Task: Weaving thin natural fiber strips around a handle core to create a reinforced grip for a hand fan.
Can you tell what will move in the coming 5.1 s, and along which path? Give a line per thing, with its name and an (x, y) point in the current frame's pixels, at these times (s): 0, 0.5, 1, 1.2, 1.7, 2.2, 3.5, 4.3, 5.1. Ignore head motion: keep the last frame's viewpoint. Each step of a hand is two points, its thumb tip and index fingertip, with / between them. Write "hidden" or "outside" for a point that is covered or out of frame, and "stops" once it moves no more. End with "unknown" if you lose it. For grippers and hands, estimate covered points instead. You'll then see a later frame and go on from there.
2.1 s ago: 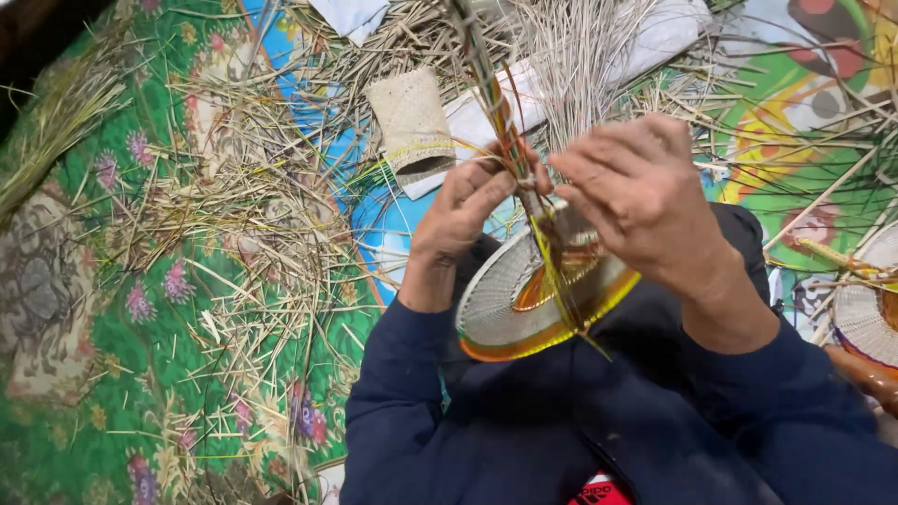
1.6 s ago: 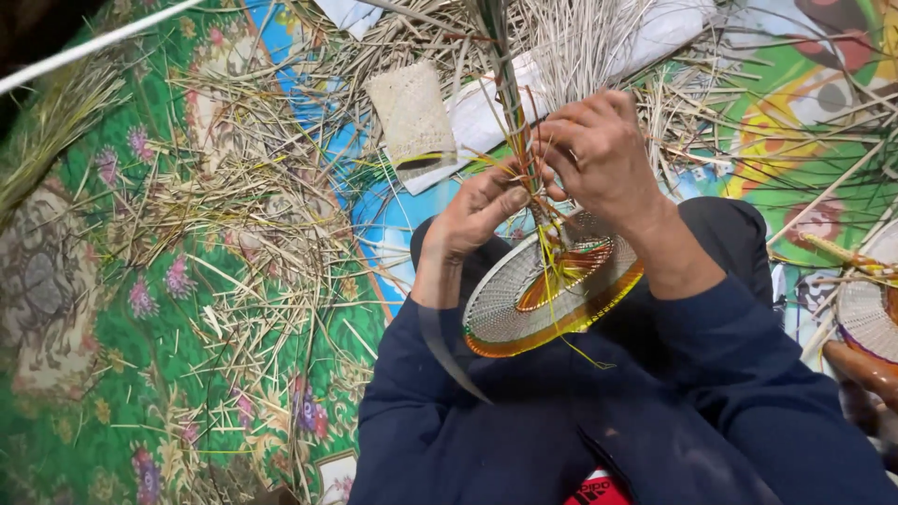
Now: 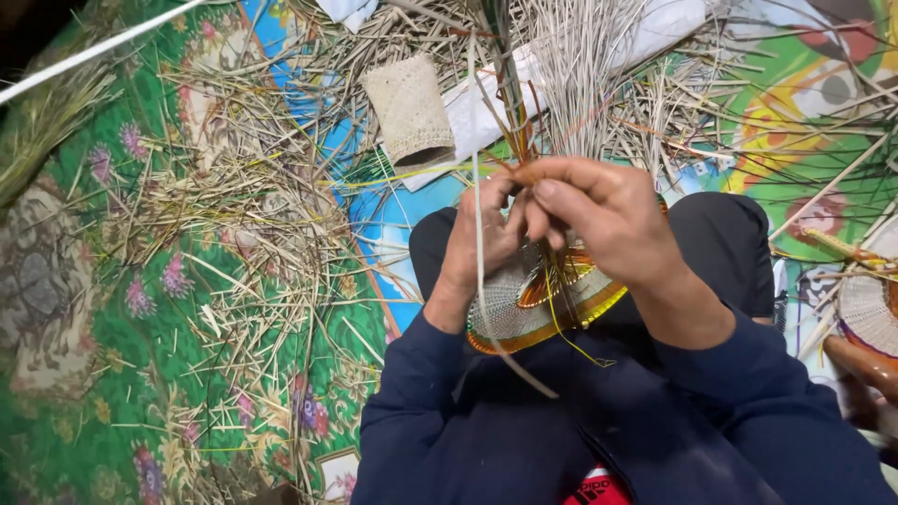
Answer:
left hand: (531, 192)/(524, 194) (536, 192)/(556, 173) (540, 196)/(534, 200) (542, 195)/(546, 181) (539, 192)/(550, 183) (539, 192)/(539, 194) (547, 182)/(553, 192) (530, 188)/(538, 205) (529, 193)/(528, 217)
right hand: (544, 187)/(519, 181) (576, 187)/(557, 162) (555, 180)/(556, 163) (540, 177)/(532, 169) (580, 236)/(572, 235) (551, 180)/(548, 181) (555, 277)/(550, 269) (532, 203)/(524, 198) (513, 188)/(522, 172)

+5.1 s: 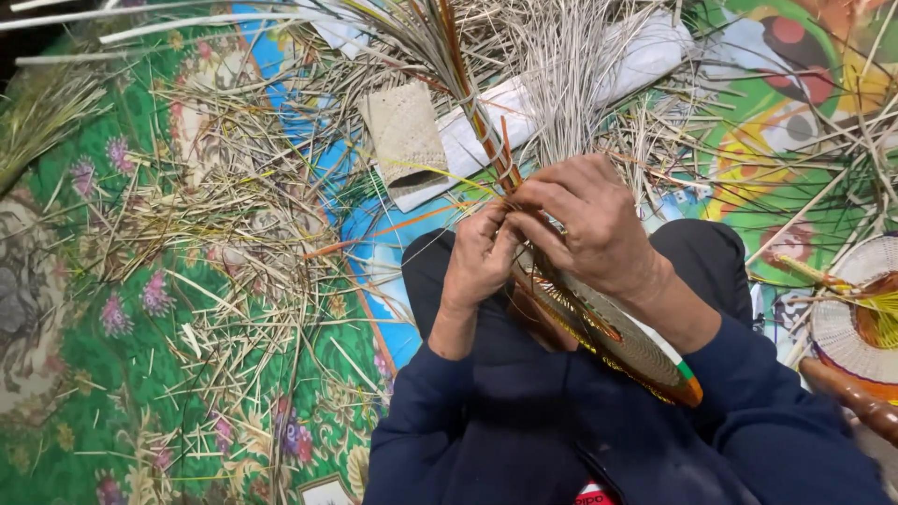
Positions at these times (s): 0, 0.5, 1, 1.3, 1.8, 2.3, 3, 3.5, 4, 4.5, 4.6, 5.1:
round woven hand fan with fiber-wrapped handle: (556, 286) (556, 288) (553, 295) (556, 293) (550, 289) (561, 285) (549, 262) (559, 256) (566, 267) (563, 268) (563, 265) (540, 254)
left hand: (519, 217)/(518, 240) (518, 210)/(522, 232) (525, 211)/(525, 240) (531, 215)/(530, 245) (521, 219)/(523, 241) (521, 221)/(528, 224) (498, 174)/(510, 139) (526, 187)/(542, 161) (536, 183)/(544, 180) (539, 195)/(545, 181) (537, 197)/(547, 180) (506, 174)/(527, 166)
right hand: (505, 214)/(513, 199) (523, 232)/(520, 221) (517, 247)/(521, 244) (529, 244)/(543, 234) (523, 228)/(535, 241) (540, 241)/(535, 248) (534, 182)/(527, 162) (534, 131)/(541, 135) (533, 181)/(535, 172) (540, 220)/(545, 201) (541, 222)/(542, 220) (573, 189)/(545, 182)

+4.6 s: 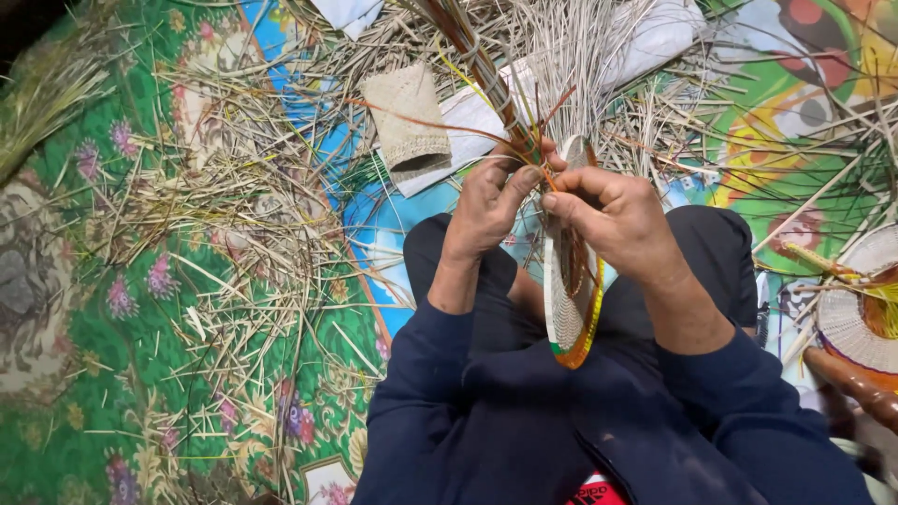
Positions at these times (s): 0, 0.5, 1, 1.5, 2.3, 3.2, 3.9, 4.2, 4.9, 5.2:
round woven hand fan with fiber-wrapped handle: (570, 247) (547, 233) (554, 248) (559, 250) (540, 268) (576, 259) (570, 262) (566, 271) (579, 263) (570, 260)
left hand: (544, 177)/(555, 159) (514, 151)/(535, 143) (534, 193)/(548, 173) (539, 198)/(553, 186) (542, 192)/(528, 213) (552, 195)/(552, 211) (544, 200)/(553, 189) (540, 204)/(560, 185) (542, 205)/(536, 230) (533, 201)/(548, 191)
right hand: (548, 203)/(549, 201) (583, 165)/(555, 158) (582, 165)/(575, 165) (576, 163)/(571, 154) (531, 245)/(534, 241) (556, 206)/(543, 202) (551, 217)/(554, 199) (558, 233)/(551, 219) (575, 199)/(566, 166) (572, 195)/(572, 193)

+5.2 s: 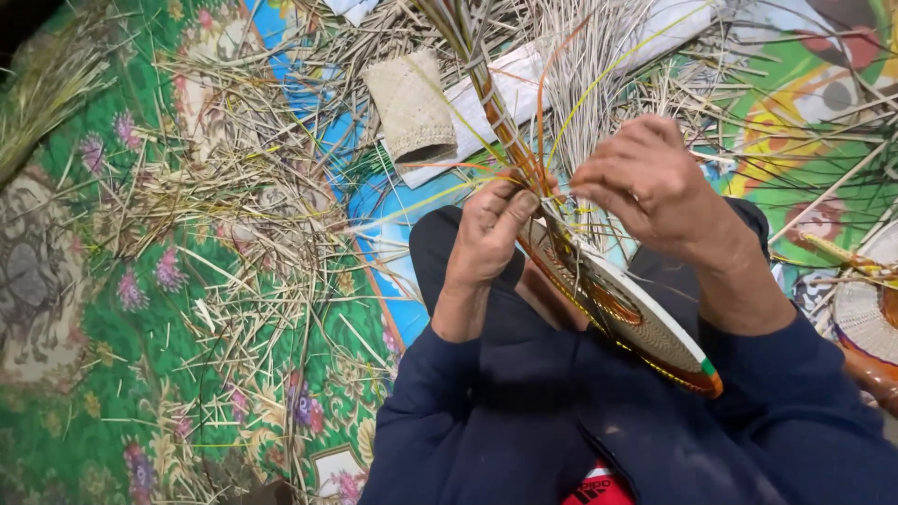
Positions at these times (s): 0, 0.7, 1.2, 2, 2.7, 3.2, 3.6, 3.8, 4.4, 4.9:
round woven hand fan with fiber-wrapped handle: (572, 258) (563, 257) (567, 260) (568, 262) (564, 260) (557, 254) (556, 255) (558, 258) (555, 244) (560, 250)
left hand: (534, 199)/(550, 188) (543, 194)/(541, 211) (534, 197)/(534, 205) (543, 185)/(541, 210) (532, 194)/(531, 200) (515, 191)/(523, 212) (514, 196)/(528, 204) (504, 189)/(518, 181) (512, 171)/(513, 168) (516, 180)/(541, 176)
right hand: (574, 192)/(574, 190) (553, 207)/(550, 178) (547, 199)/(540, 191) (543, 210)/(534, 209) (513, 181)/(511, 176) (522, 170)/(510, 158) (525, 206)/(517, 202) (524, 223)/(514, 220) (523, 194)/(496, 159) (566, 178)/(555, 162)

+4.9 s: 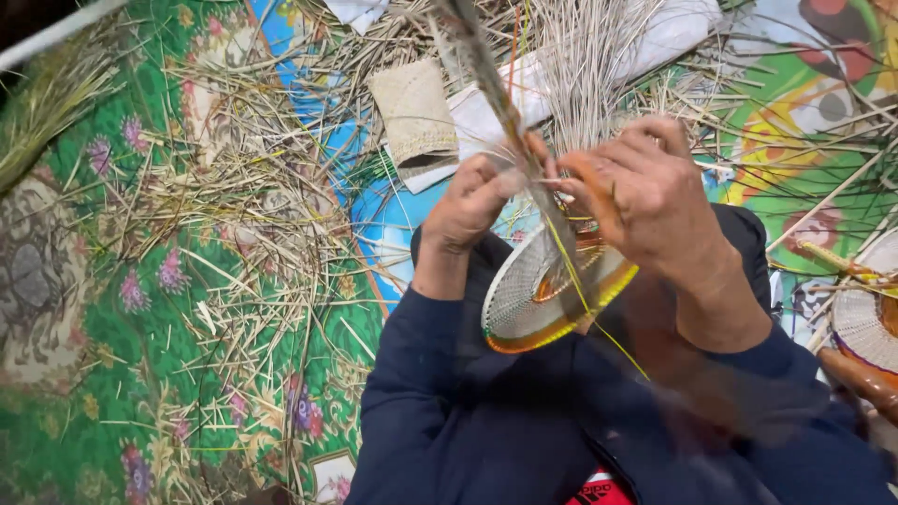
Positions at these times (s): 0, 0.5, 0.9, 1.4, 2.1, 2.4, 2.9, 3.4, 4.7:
round woven hand fan with fiber-wrapped handle: (564, 250) (576, 250) (563, 250) (555, 244) (548, 254) (548, 252) (549, 254) (543, 254) (556, 252)
left hand: (522, 180)/(547, 176) (547, 201)/(548, 189) (532, 198)/(551, 174) (523, 175)/(540, 149) (519, 179)/(525, 180) (519, 174)/(521, 186) (526, 181)/(527, 187) (524, 179)/(526, 199) (531, 185)/(538, 199)
right hand: (571, 179)/(561, 163) (575, 195)/(577, 183) (575, 140)/(590, 141) (678, 61)/(673, 53) (524, 178)/(509, 179) (536, 169)/(535, 156) (514, 165)/(517, 157) (507, 235)/(512, 237) (526, 162)/(527, 160)

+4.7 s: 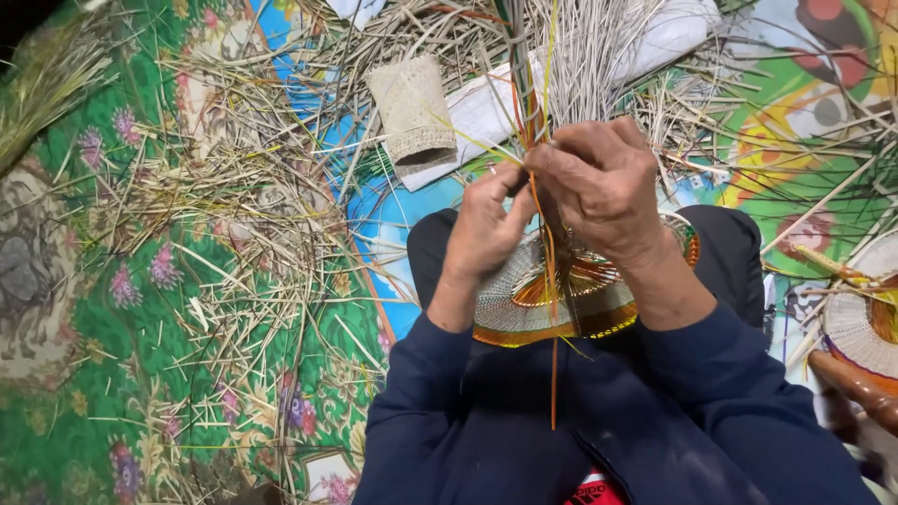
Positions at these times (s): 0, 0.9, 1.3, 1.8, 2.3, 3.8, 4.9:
left hand: (534, 184)/(540, 199) (529, 175)/(523, 196) (539, 175)/(538, 195) (545, 181)/(542, 190) (546, 177)/(539, 198) (537, 182)/(546, 181) (536, 203)/(549, 180)
right hand: (530, 161)/(531, 159) (525, 199)/(526, 195) (533, 225)/(534, 221) (545, 193)/(557, 183) (549, 186)/(559, 190) (591, 181)/(580, 174) (568, 195)/(562, 178)

